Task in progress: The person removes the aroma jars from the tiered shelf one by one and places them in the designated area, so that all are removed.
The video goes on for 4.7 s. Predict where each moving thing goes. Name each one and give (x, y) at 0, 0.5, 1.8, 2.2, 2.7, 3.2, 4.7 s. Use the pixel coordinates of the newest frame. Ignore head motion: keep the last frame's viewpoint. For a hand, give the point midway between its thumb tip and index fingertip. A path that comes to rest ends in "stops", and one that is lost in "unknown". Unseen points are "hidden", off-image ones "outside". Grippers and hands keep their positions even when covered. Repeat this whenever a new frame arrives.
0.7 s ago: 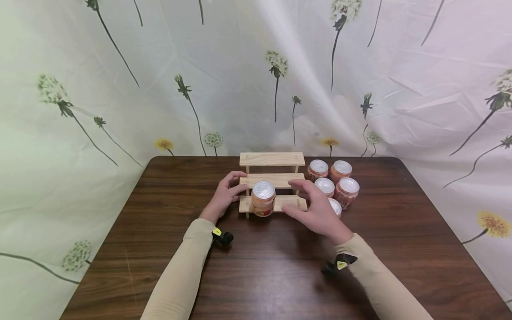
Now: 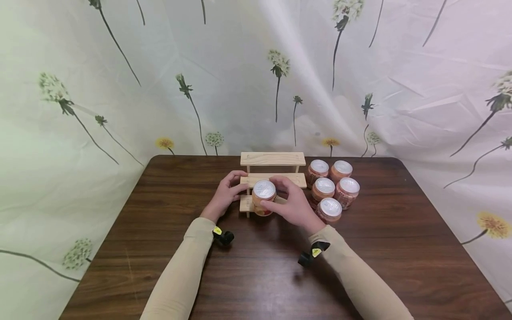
orange aroma jar with silver lid: (264, 198) (264, 198) (288, 196) (320, 192) (357, 189) (367, 203) (352, 215)
right hand: (255, 191) (252, 192) (278, 189) (311, 184) (349, 181) (358, 196) (343, 208)

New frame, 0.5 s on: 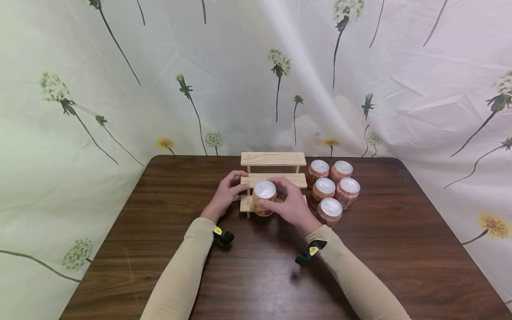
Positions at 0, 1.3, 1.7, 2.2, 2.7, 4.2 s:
orange aroma jar with silver lid: (264, 198) (288, 197) (320, 192) (358, 189) (367, 203) (353, 216)
right hand: (252, 192) (278, 189) (311, 184) (350, 181) (359, 196) (344, 208)

